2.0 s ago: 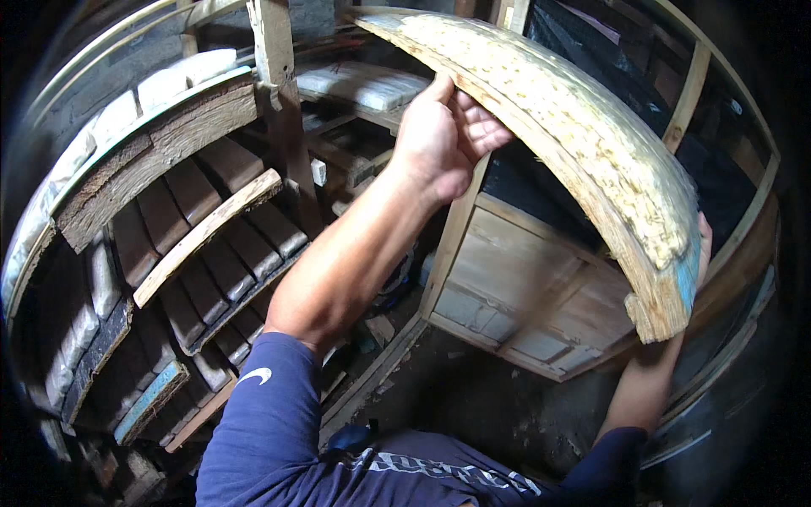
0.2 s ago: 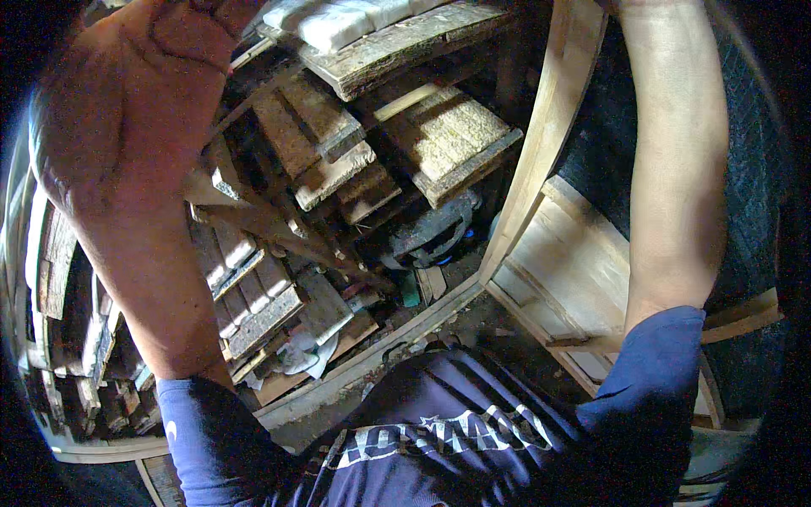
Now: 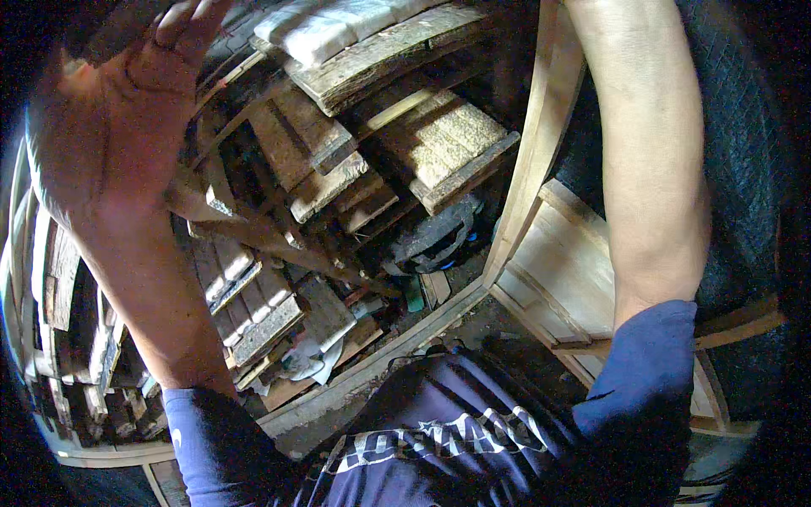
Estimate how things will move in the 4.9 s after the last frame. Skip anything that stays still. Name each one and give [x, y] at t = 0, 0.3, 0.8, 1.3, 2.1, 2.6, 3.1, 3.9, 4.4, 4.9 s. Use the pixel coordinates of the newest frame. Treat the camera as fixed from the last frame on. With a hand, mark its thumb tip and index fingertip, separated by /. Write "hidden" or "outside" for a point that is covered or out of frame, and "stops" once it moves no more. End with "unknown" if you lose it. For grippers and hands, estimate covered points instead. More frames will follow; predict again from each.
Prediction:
wooden board with bagged soybeans and blue end strip: [112, 25] [162, 14] outside outside outside outside outside outside outside hidden

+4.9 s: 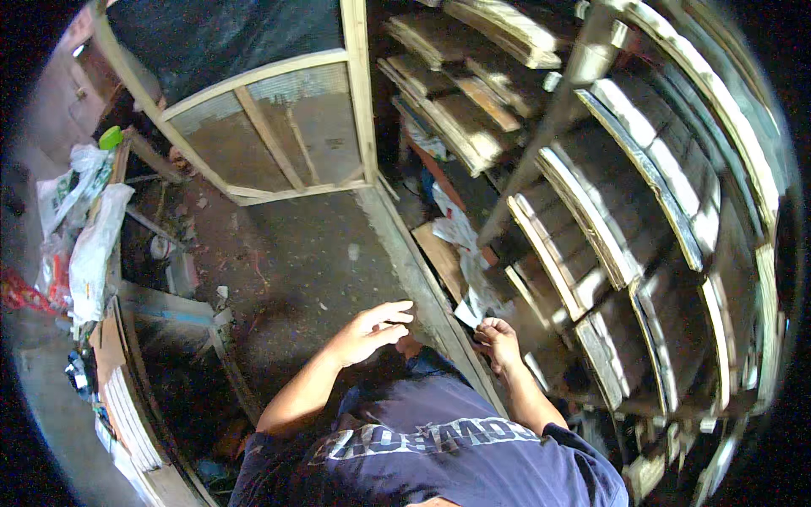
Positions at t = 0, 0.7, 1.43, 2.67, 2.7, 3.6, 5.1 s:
wooden board with bagged soybeans and two blue end strips: hidden hidden hidden [422, 139] [423, 139] [419, 164] [412, 193]
left hand: [401, 329]/[408, 305] [318, 206]/[326, 202] [296, 187]/[301, 198] [384, 120]/[382, 132] [390, 114]/[385, 128] [386, 126]/[387, 149] [385, 149]/[401, 170]
right hand: [484, 325]/[484, 325] [405, 188]/[400, 192] [411, 137]/[405, 142] [446, 156]/[441, 155] [445, 157]/[441, 155] [423, 187]/[420, 190] [413, 261]/[416, 259]

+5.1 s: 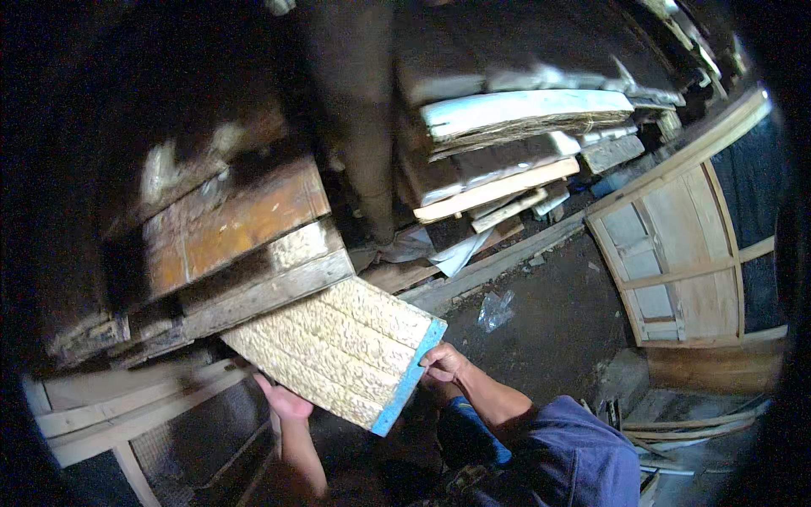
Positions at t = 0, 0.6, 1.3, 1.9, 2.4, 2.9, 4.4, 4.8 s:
wooden board with bagged soybeans and two blue end strips: [323, 345] [364, 393] [454, 450] [607, 414] [692, 355] [737, 360] hidden hidden
left hand: [255, 374]/[283, 349] [307, 440]/[346, 419] [415, 496]/[449, 482] [584, 462]/[601, 455] [700, 384]/[704, 389] [743, 360]/[736, 371] unknown
right hand: [422, 357]/[417, 352] [495, 404]/[477, 390] [566, 457]/[551, 440] [631, 443]/[630, 438] [683, 427]/[680, 432] [708, 452]/[715, 426] unknown

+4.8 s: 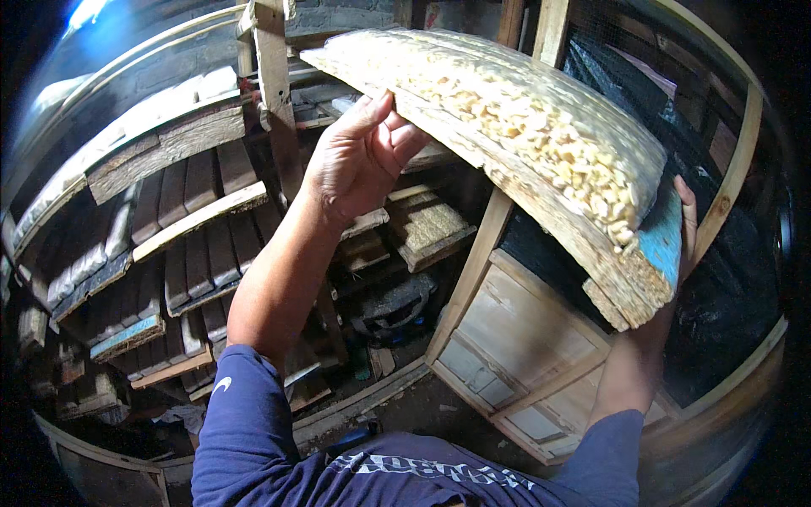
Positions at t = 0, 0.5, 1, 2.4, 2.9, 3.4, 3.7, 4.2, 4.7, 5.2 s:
wooden board with bagged soybeans and two blue end strips: [507, 131] [477, 95] [450, 76] [322, 81] [327, 90] [310, 93] [295, 85] [306, 82] [379, 76] [389, 69]
left hand: [377, 94]/[412, 86] [313, 57]/[354, 49] [291, 60]/[316, 48] [295, 77]/[356, 52] [362, 62]/[362, 45] [369, 58]/[353, 49] [343, 45]/[348, 39] [303, 44]/[328, 46] [299, 64]/[316, 60] [290, 67]/[306, 64]
right hand: [674, 180]/[655, 166] [656, 122]/[617, 103] [606, 66]/[575, 50] [522, 54]/[497, 56] unknown

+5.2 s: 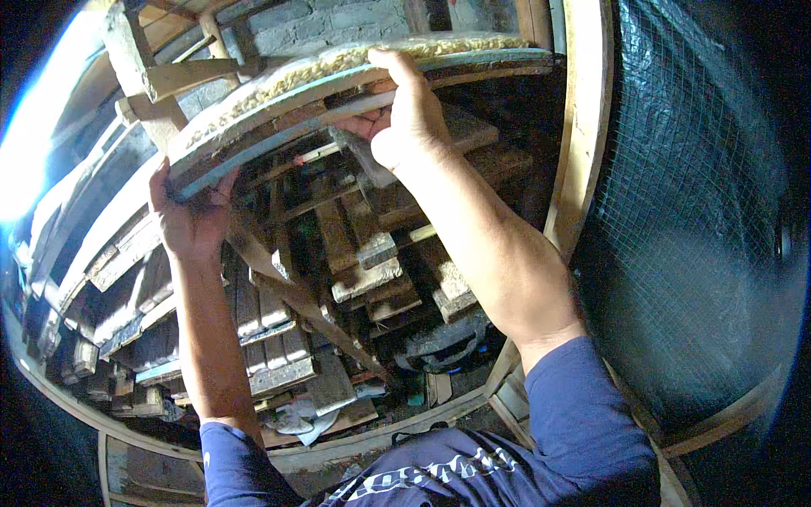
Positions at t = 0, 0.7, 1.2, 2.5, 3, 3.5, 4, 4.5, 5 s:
left hand: [161, 166]/[188, 143] [187, 158]/[212, 139] [194, 145]/[213, 135] [209, 149]/[252, 153] [312, 333]/[328, 319] [367, 329]/[376, 308] [338, 368]/[343, 354] [344, 393]/[347, 375] [330, 422]/[336, 404]
right hand: [376, 55]/[366, 65] [384, 65]/[375, 74] [379, 59]/[372, 69] [363, 96]/[362, 110] [486, 308]/[482, 306] [478, 286]/[472, 285] [509, 348]/[505, 351] [449, 351]/[452, 351] [419, 388]/[421, 386]

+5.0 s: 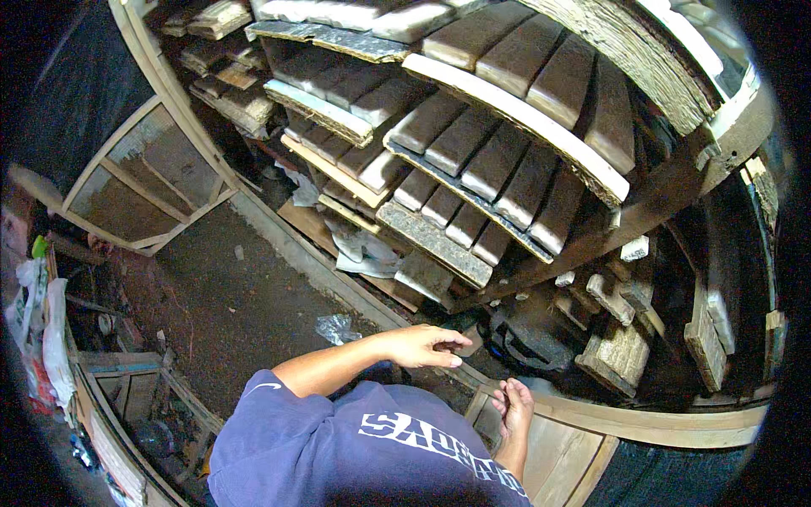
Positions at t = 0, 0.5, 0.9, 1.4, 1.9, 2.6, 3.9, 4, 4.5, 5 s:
left hand: [458, 365]/[471, 344] [423, 419]/[436, 394] [395, 447]/[410, 417] [277, 388]/[295, 367] [212, 339]/[228, 320] [238, 265]/[254, 251] [202, 199]/[219, 192] [201, 198]/[218, 191] [194, 204]/[209, 198] [200, 206]/[216, 200]
right hand: [511, 384]/[511, 381] [476, 403]/[476, 398] [461, 422]/[460, 420] [393, 381]/[394, 380] [312, 343]/[318, 345] [326, 275]/[331, 277] [336, 155]/[348, 173] [338, 152]/[347, 175] [342, 160]/[356, 183] [307, 90]/[319, 84]

